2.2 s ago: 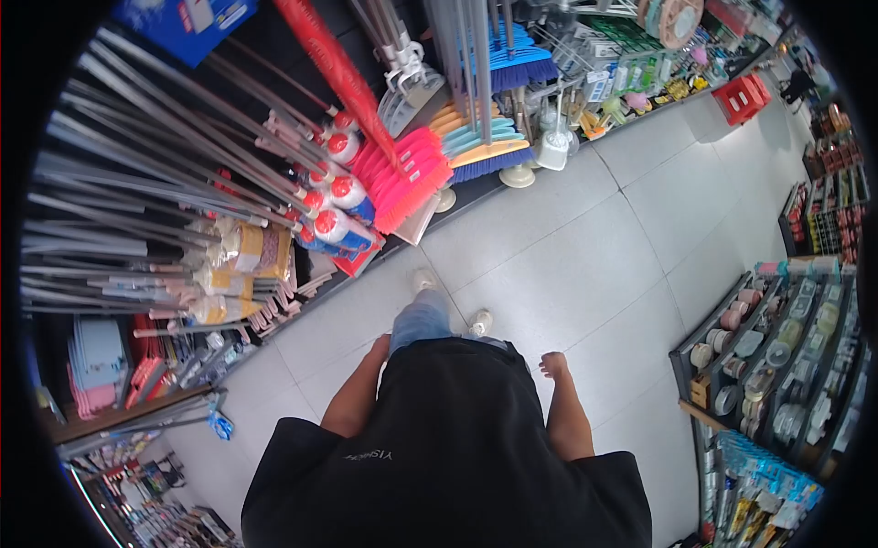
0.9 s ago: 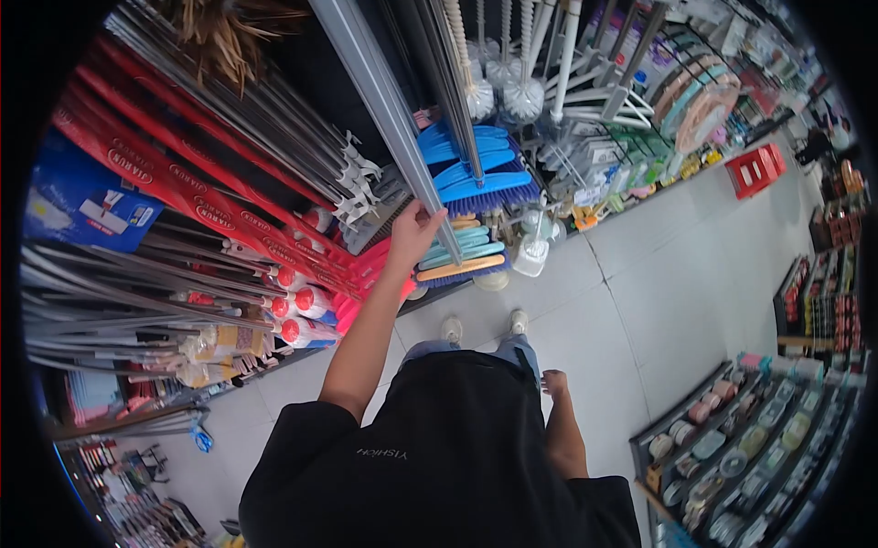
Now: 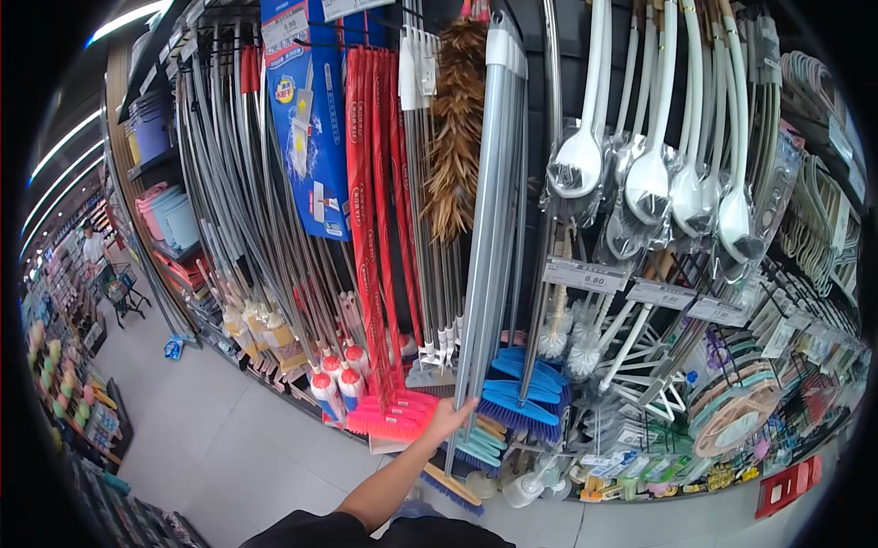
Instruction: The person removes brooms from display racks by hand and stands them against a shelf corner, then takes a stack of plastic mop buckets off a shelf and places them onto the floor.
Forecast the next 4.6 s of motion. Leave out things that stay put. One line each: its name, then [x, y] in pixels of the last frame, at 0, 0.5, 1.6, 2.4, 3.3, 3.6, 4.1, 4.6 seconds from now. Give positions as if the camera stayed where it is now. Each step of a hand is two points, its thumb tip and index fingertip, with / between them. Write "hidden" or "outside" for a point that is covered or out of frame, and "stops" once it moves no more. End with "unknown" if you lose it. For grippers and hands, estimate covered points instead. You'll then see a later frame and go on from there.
yellow-headed broom with blue bristles: [466, 342] [455, 324] [535, 509] [428, 451] [426, 440] stops
left hand: [475, 399]/[473, 411] [475, 404]/[468, 422] [504, 507]/[502, 495] [517, 510]/[517, 493] [527, 514]/[524, 499] [529, 513]/[526, 499] [528, 510]/[525, 496] [519, 498]/[518, 494]
right hand: [520, 526]/[517, 528] [522, 527]/[520, 529] [718, 496]/[692, 514] [728, 516]/[719, 522] [729, 515]/[715, 527] [726, 516]/[714, 525] [724, 512]/[712, 522] [726, 512]/[719, 514]

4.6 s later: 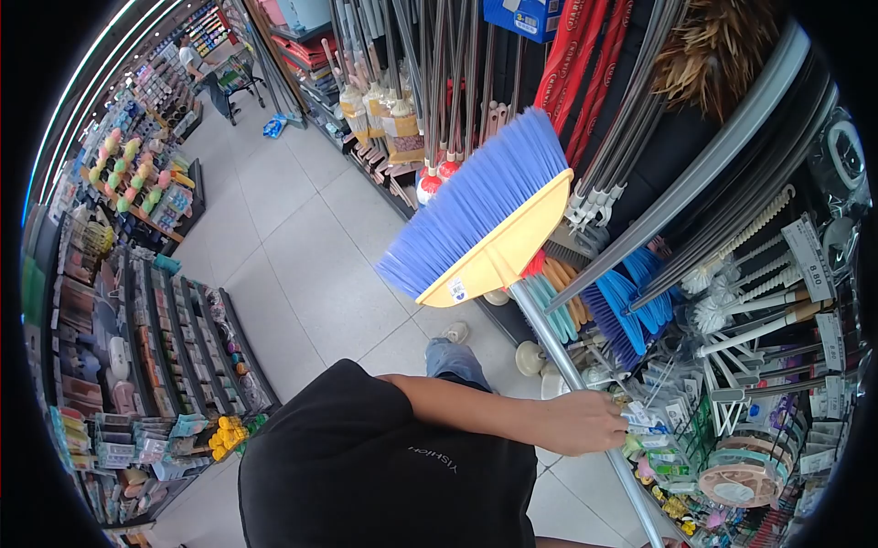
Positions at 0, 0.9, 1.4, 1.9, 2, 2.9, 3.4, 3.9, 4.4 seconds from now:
yellow-headed broom with blue bristles: [523, 297] [514, 303] [513, 312] [527, 316] [532, 312] [528, 305] stops
left hand: [601, 441]/[604, 437] [586, 443]/[593, 437] [580, 454]/[593, 450] [587, 467]/[590, 451] [570, 432]/[562, 423] [582, 375]/[585, 381] [590, 377]/[592, 382] stops
right hand: outside outside outside outside outside outside stops

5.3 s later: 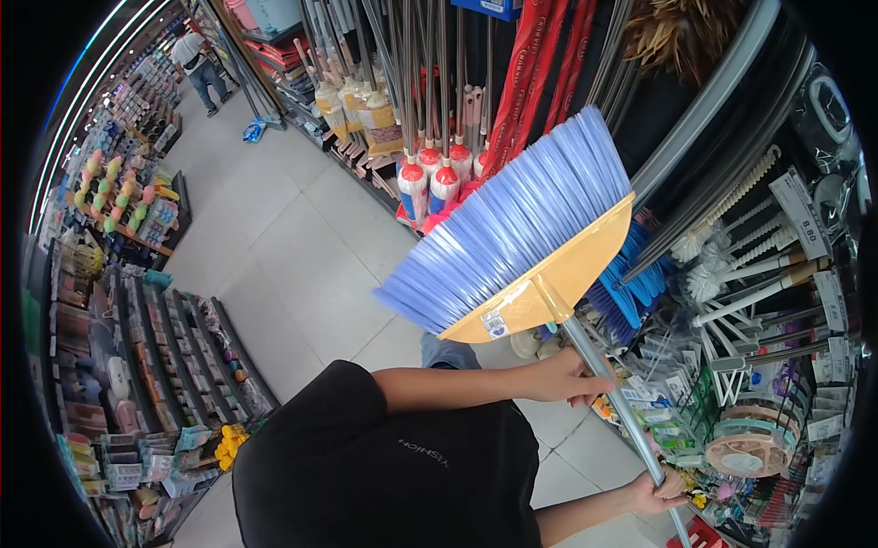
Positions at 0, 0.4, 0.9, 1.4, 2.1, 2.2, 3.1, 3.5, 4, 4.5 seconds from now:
yellow-headed broom with blue bristles: [556, 304] [585, 323] [590, 324] [590, 326] [582, 328] stops
left hand: [610, 388]/[611, 386] [542, 414]/[554, 401] [495, 270]/[492, 256] [486, 268]/[484, 259] [484, 273]/[481, 263] [484, 272]/[480, 262] [482, 272]/[481, 262] [489, 279]/[486, 266] stops
right hand: [690, 499]/[667, 499] [686, 524]/[668, 519] [687, 529]/[670, 523] [685, 532]/[668, 526] unknown

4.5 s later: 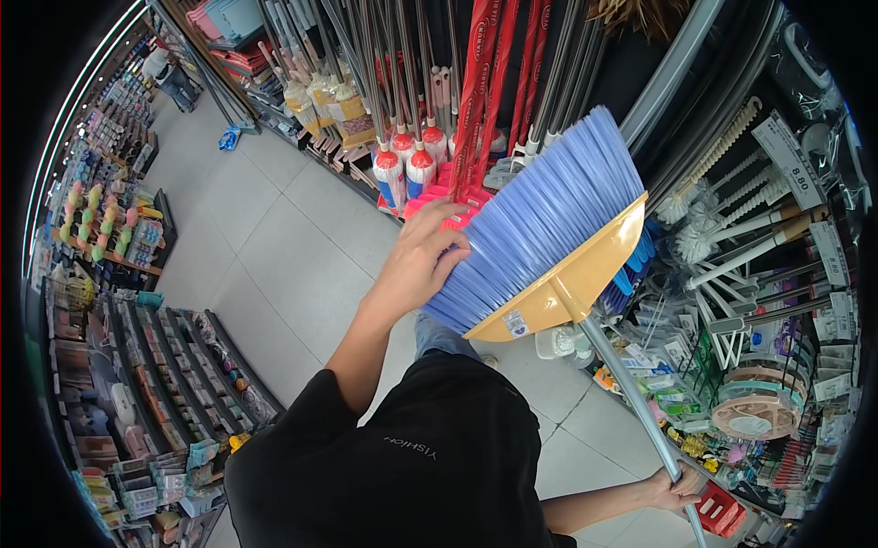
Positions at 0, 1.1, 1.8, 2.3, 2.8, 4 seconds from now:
yellow-headed broom with blue bristles: [569, 300] [573, 298] [573, 301] [575, 299] [533, 342] [306, 342]
left hand: [463, 254]/[460, 245] [474, 256]/[472, 243] [458, 241]/[455, 232] [535, 350]/[543, 342] [553, 352]/[563, 360] [336, 355]/[346, 351]
right hand: [702, 500]/[683, 496] [704, 501]/[685, 497] [704, 500]/[685, 497] [705, 499]/[684, 494] [705, 490]/[678, 482] [317, 304]/[323, 326]

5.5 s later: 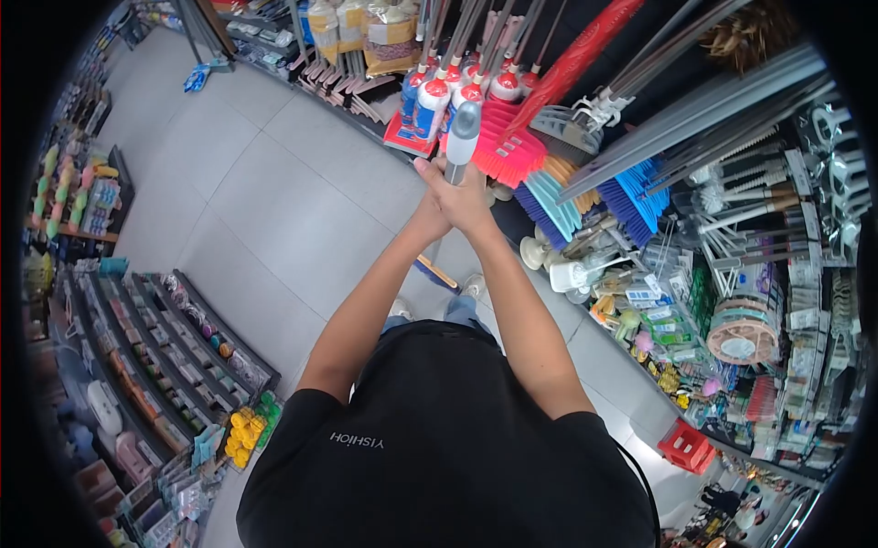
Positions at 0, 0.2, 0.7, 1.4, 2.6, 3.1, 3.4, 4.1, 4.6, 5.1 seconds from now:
yellow-headed broom with blue bristles: [451, 192] [438, 200] [451, 261] [281, 222] [600, 292] [630, 127] [641, 96] [472, 109] [411, 143] [410, 119]
teal-headed broom with blue bristles: [652, 141] [652, 141] [652, 141] [652, 141] [652, 141] [652, 141] [652, 141] [652, 141] [686, 149] [683, 173]
left hand: [463, 201]/[461, 186] [457, 208]/[454, 195] [443, 269]/[436, 264] [362, 250]/[368, 245] [464, 294]/[465, 277] [541, 221]/[536, 209] [598, 199]/[593, 190] [551, 178]/[543, 178] [500, 180]/[494, 180] [481, 176]/[476, 174]
right hand: [416, 167]/[428, 183] [401, 185]/[415, 197] [622, 209]/[596, 230] [697, 314]/[685, 313] [708, 298]/[697, 282] [686, 245]/[682, 235] [687, 233]/[683, 226] [700, 139]/[701, 135] [703, 118]/[695, 130] [710, 133]/[702, 149]

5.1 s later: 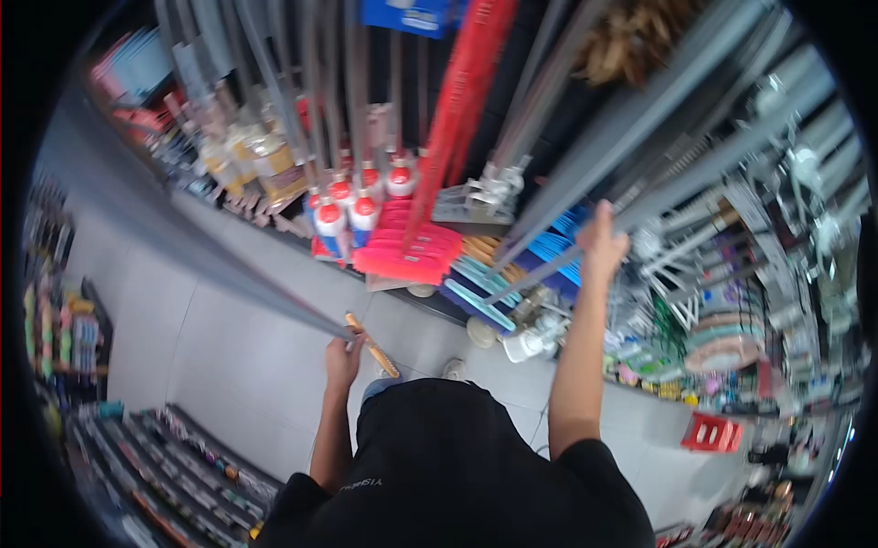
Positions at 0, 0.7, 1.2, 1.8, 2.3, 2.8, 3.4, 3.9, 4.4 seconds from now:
yellow-headed broom with blue bristles: [281, 301] [322, 290] [317, 299] [305, 305] [317, 306] [323, 319] [313, 333] [312, 319] [293, 342]
teal-headed broom with blue bristles: [597, 237] [589, 314] [547, 348] [480, 324] [478, 302] [491, 306] [541, 369] [531, 353] [485, 335]
left hand: [364, 336]/[360, 333] [344, 326]/[339, 323] [349, 309]/[346, 307] [350, 310]/[349, 307] [353, 312]/[350, 310] [353, 321]/[351, 319] [352, 326]/[348, 322] [335, 317]/[335, 321] [309, 329]/[313, 341]
right hand: [607, 203]/[600, 230] [655, 292]/[631, 321] [717, 361]/[689, 380] [715, 401]/[694, 407] [715, 406]/[695, 411] [723, 417]/[701, 418] [717, 416]/[690, 427] [527, 331]/[511, 355] [423, 328]/[425, 351]

